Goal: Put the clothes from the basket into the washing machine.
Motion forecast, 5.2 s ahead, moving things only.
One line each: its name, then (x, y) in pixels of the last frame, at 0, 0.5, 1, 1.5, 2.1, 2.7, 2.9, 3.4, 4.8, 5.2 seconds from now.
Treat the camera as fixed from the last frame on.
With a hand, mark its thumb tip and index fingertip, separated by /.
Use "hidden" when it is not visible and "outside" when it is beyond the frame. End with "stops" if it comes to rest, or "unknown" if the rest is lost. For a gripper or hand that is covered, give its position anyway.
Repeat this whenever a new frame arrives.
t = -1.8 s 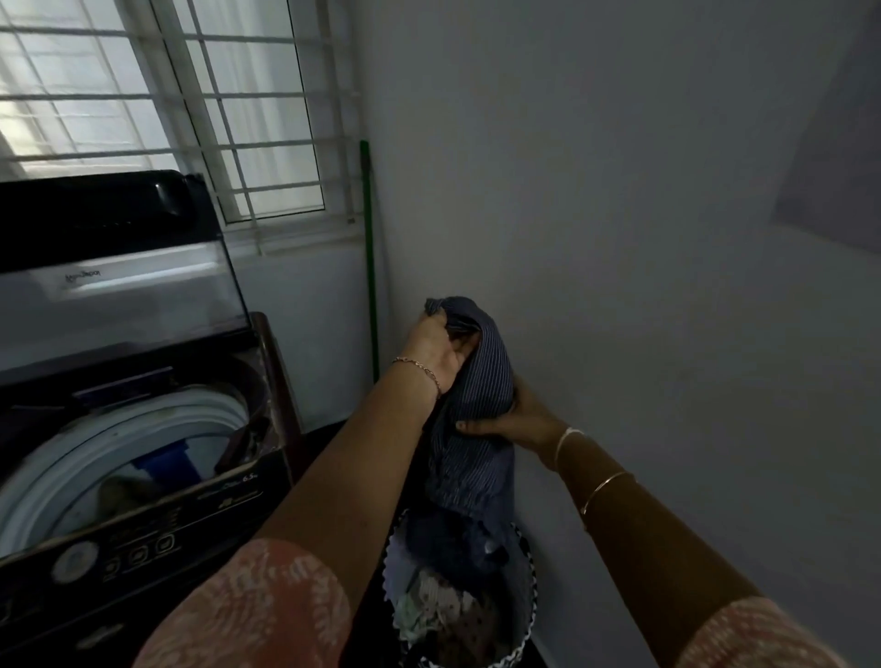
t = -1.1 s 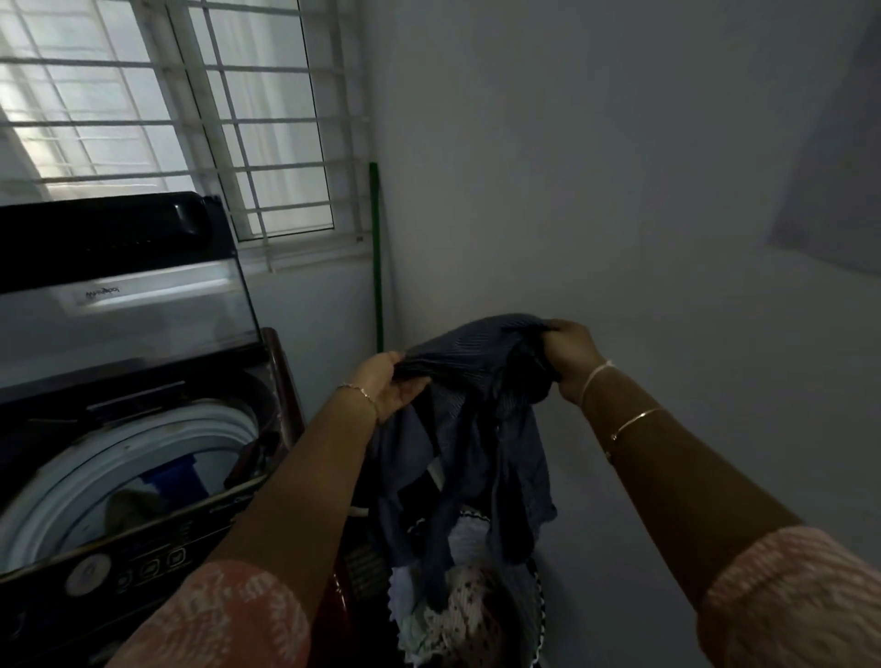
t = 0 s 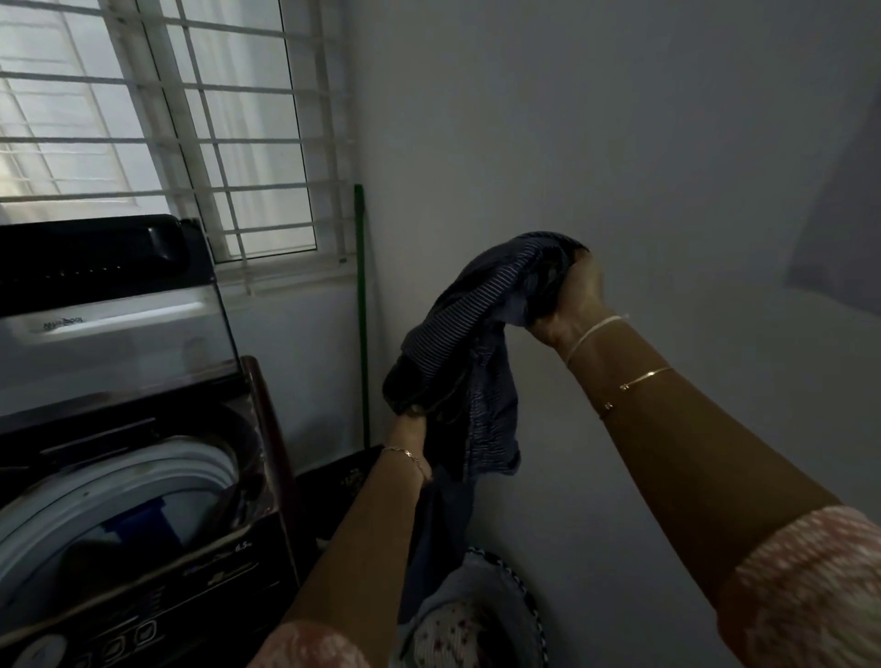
dark blue striped garment: (468, 358) (445, 383) (465, 351) (460, 356) (467, 415) (493, 380) (476, 370) (305, 440) (113, 552) (113, 552)
left hand: (430, 408)/(440, 411) (400, 351)/(422, 361) (460, 350)/(467, 339) (391, 406)/(437, 430) (433, 387)/(457, 399) (441, 337)/(465, 346) (415, 331)/(441, 339) (227, 415)/(270, 427) (110, 491)/(126, 494) (213, 432)/(230, 429)
right hand: (557, 249)/(512, 246) (502, 390)/(509, 364) (458, 360)/(474, 339) (476, 339)/(473, 332) (489, 386)/(474, 399) (467, 450)/(461, 443) (486, 453)/(466, 453) (371, 387)/(329, 392) (160, 471)/(153, 476) (246, 425)/(234, 427)

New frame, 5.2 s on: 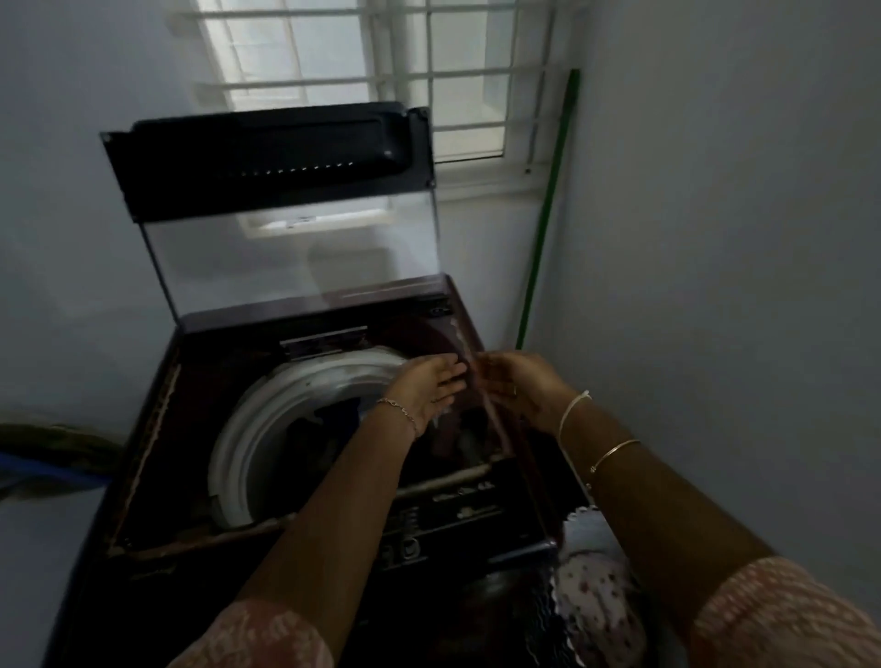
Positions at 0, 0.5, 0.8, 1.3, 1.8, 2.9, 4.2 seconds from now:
pink and white striped garment: (600, 606) (600, 606) (600, 606) (627, 589) (600, 590) (694, 561) (805, 453)
left hand: (453, 361)/(462, 359) (683, 467)/(682, 468) (672, 533)/(668, 540) (614, 582)/(614, 580) (593, 582)/(591, 586) (684, 529)/(715, 541) (774, 437)/(769, 446)
right hand: (486, 359)/(473, 359) (732, 489)/(707, 485) (732, 559)/(728, 560) (647, 581)/(638, 583) (600, 585)/(601, 583) (698, 603)/(725, 553) (820, 409)/(794, 405)

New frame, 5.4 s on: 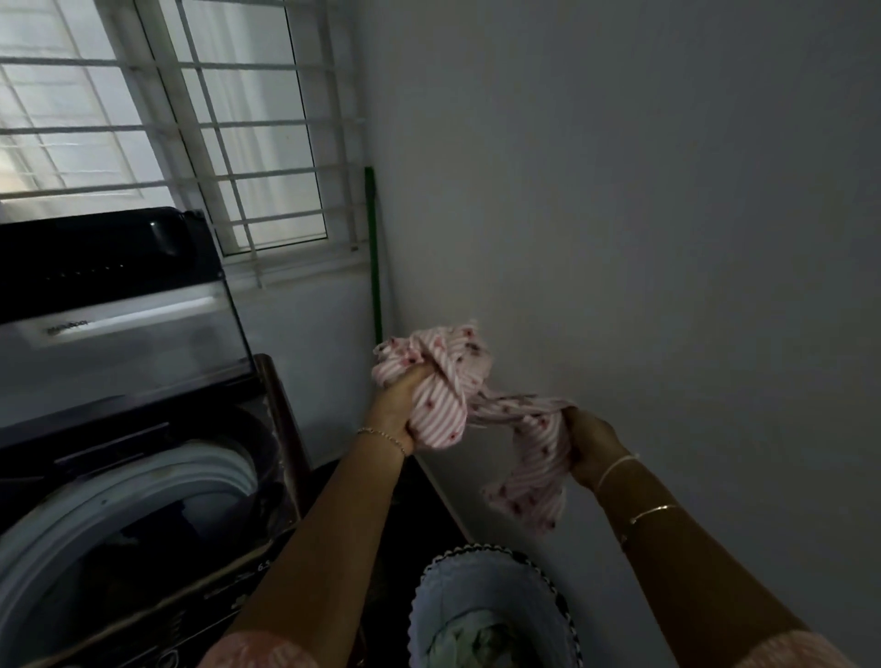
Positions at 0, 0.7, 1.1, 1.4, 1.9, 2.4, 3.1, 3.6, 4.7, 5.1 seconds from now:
pink and white striped garment: (461, 399) (468, 410) (421, 391) (335, 408) (129, 469) (127, 531) (191, 548) stops
white and pale green cloth: (475, 643) (475, 643) (475, 643) (475, 643) (475, 643) (475, 643) (475, 643) (475, 643) (485, 655) (482, 666)
left hand: (436, 365)/(443, 372) (484, 394)/(454, 376) (409, 362)/(381, 371) (301, 382)/(312, 395) (84, 480)/(97, 474) (66, 548)/(77, 524) (149, 484)/(162, 483) (361, 437)/(367, 437) (468, 635)/(477, 644) unknown
right hand: (551, 409)/(537, 417) (485, 358)/(465, 362) (480, 396)/(472, 433) (394, 396)/(361, 425) (130, 444)/(142, 442) (126, 508)/(146, 495) (192, 468)/(184, 463) (386, 442)/(373, 438) (503, 648)/(501, 650) (504, 651)/(503, 659)

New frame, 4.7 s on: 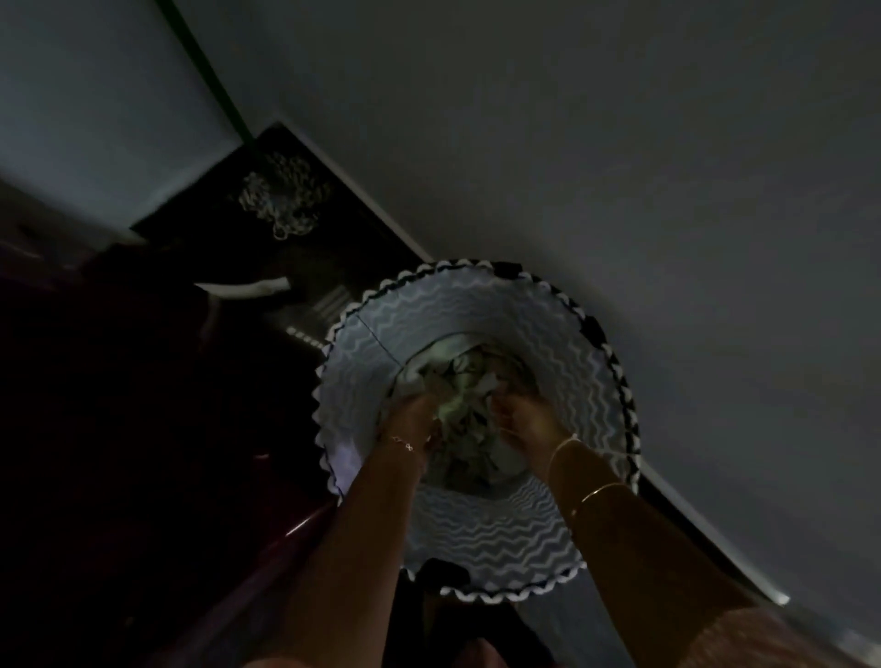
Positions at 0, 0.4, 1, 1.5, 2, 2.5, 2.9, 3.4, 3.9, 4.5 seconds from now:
white and pale green cloth: (464, 413) (461, 404) (463, 408) (473, 490) outside hidden hidden hidden hidden hidden
right hand: (491, 399)/(489, 405) (490, 384)/(488, 389) (488, 390)/(482, 387) (457, 427)/(505, 337) (349, 666)/(523, 267) unknown

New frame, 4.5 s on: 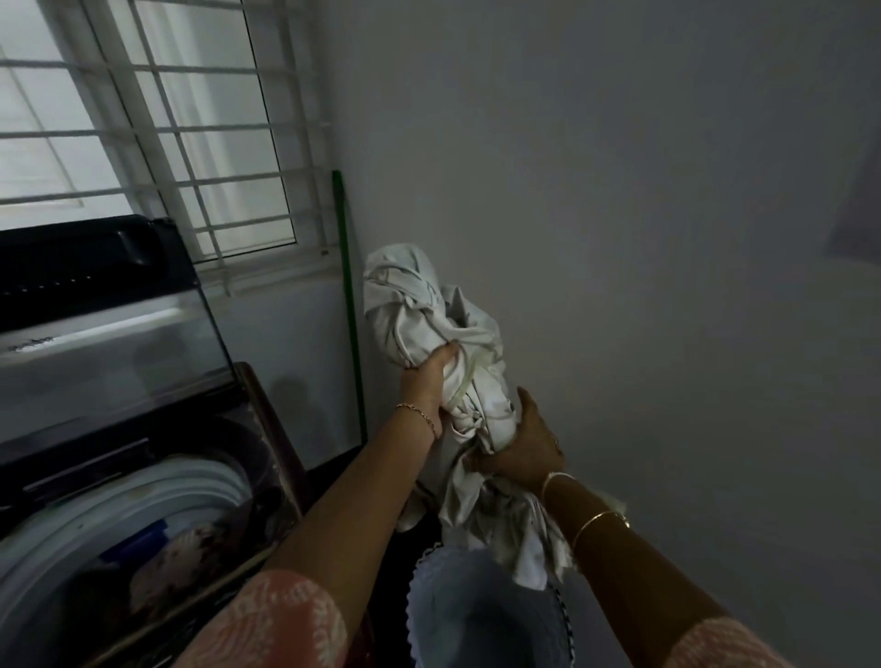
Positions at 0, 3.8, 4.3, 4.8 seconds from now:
white and pale green cloth: (461, 399) hidden hidden (154, 598)

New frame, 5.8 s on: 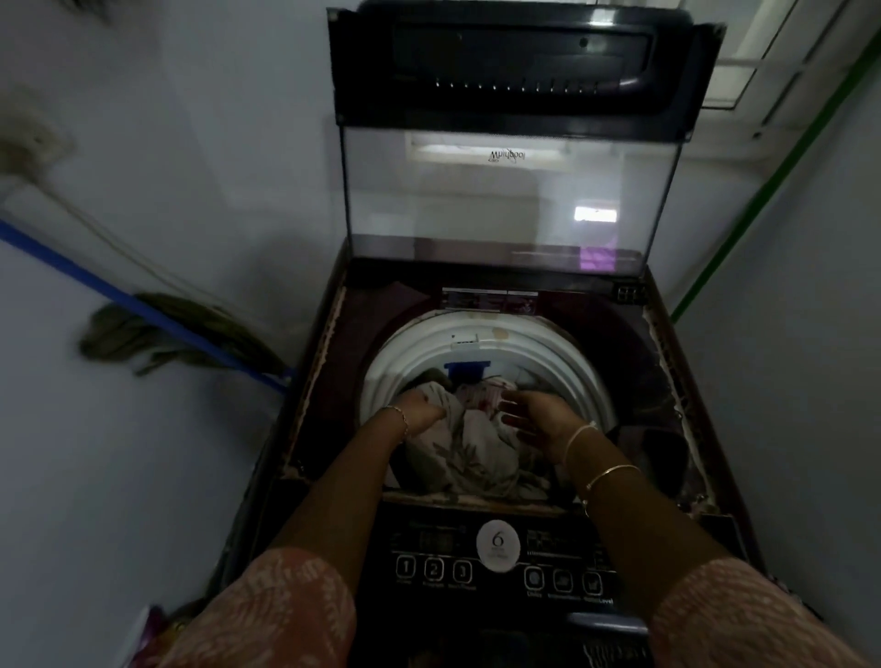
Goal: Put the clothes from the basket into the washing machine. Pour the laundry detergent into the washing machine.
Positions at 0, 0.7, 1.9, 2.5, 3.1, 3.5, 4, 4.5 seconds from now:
pink and yellow detergent packet: (149, 638) (149, 638) (149, 638) (149, 638) (149, 638) (149, 638) (149, 638) (163, 649)
left hand: (446, 411)/(442, 407) (555, 455)/(561, 472) (643, 463)/(623, 460) (466, 483)/(452, 462) outside outside outside outside/(136, 663)
right hand: (511, 396)/(497, 399) (634, 450)/(622, 446) (708, 458)/(681, 440) (562, 483)/(550, 458) outside/(89, 647) outside (142, 651)/(131, 634) (180, 641)/(167, 630)

